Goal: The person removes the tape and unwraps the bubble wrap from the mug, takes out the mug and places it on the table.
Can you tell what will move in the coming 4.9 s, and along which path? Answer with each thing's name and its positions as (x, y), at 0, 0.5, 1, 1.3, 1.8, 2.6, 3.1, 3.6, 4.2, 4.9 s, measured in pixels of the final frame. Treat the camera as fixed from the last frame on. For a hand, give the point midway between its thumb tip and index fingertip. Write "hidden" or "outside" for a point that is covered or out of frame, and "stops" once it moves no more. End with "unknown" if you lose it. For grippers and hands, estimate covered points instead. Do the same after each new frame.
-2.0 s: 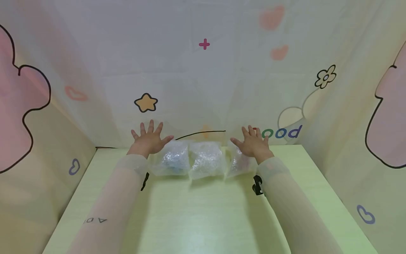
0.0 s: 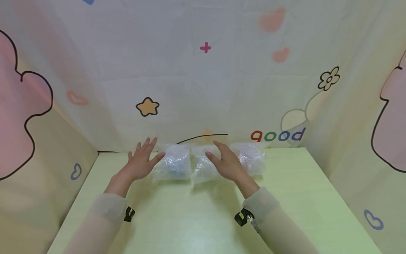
bubble-wrapped blue mug: (173, 163) (173, 163) (173, 163) (173, 163) (172, 161) (172, 162) (170, 164) (167, 169) (164, 176) (163, 188)
left hand: (166, 144) (165, 148) (165, 149) (166, 150) (168, 152) (169, 155) (166, 157) (163, 162) (160, 171) (159, 185)
right hand: (212, 145) (201, 147) (191, 152) (187, 155) (185, 157) (182, 161) (178, 165) (174, 171) (173, 179) (177, 186)

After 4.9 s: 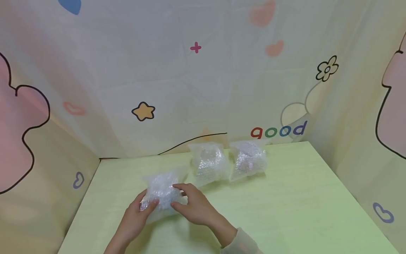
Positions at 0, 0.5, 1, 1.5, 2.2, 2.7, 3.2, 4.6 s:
bubble-wrapped blue mug: (162, 192) (162, 205) (161, 214) (160, 219) stops
left hand: (159, 188) (159, 199) (158, 208) (157, 212) stops
right hand: (176, 189) (179, 194) (180, 203) (180, 207) (180, 210) stops

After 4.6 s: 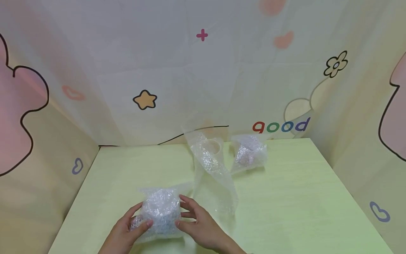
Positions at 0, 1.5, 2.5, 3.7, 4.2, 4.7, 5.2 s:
bubble-wrapped blue mug: (160, 212) (155, 177) (154, 161) stops
clear bubble wrap sheet: (213, 172) (213, 172) (213, 172) (213, 172) (213, 172) (213, 172) (204, 174)
left hand: (156, 205) (153, 171) (153, 156) (160, 149) (183, 147) (194, 146) (196, 146)
right hand: (180, 201) (171, 169) (170, 154) (176, 152) (194, 148) (214, 144) (222, 142)

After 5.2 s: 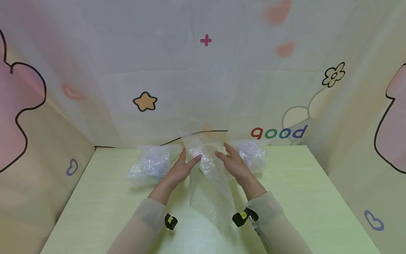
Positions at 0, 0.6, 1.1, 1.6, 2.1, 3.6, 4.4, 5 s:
clear bubble wrap sheet: (209, 180) (210, 180) (212, 181) (210, 187) (209, 199) stops
cream mug: (209, 159) (209, 159) (209, 160) (207, 167) (205, 178) (208, 189) stops
left hand: (195, 150) (200, 149) (202, 151) (201, 158) (201, 169) (196, 177) (196, 182) (188, 178)
right hand: (221, 146) (218, 149) (217, 151) (216, 158) (214, 169) (214, 186) (218, 188) (226, 188)

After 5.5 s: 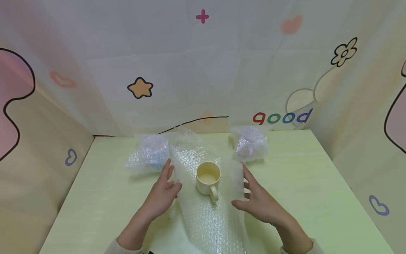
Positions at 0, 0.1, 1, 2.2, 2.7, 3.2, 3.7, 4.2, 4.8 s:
clear bubble wrap sheet: (208, 195) (208, 196) (213, 196) (218, 199) (222, 203) (224, 205) (225, 207) (225, 208) (223, 210)
cream mug: (208, 179) (208, 179) (208, 179) (208, 179) (212, 188) (213, 190) (216, 193) stops
left hand: (180, 167) (179, 168) (168, 164) (171, 179) (173, 196) (172, 212) (173, 226) (177, 234) (160, 202)
right hand: (235, 176) (236, 176) (252, 174) (264, 175) (267, 175) (266, 172) stops

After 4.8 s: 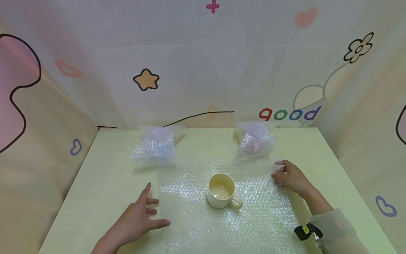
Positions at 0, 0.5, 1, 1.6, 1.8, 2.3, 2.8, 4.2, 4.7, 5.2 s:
left hand: (164, 196) (182, 192) (188, 198) (187, 201) unknown
right hand: (271, 167) (270, 170) (258, 186) (257, 189) (257, 189) (256, 190) (256, 190) (260, 188) (256, 183) (245, 186)

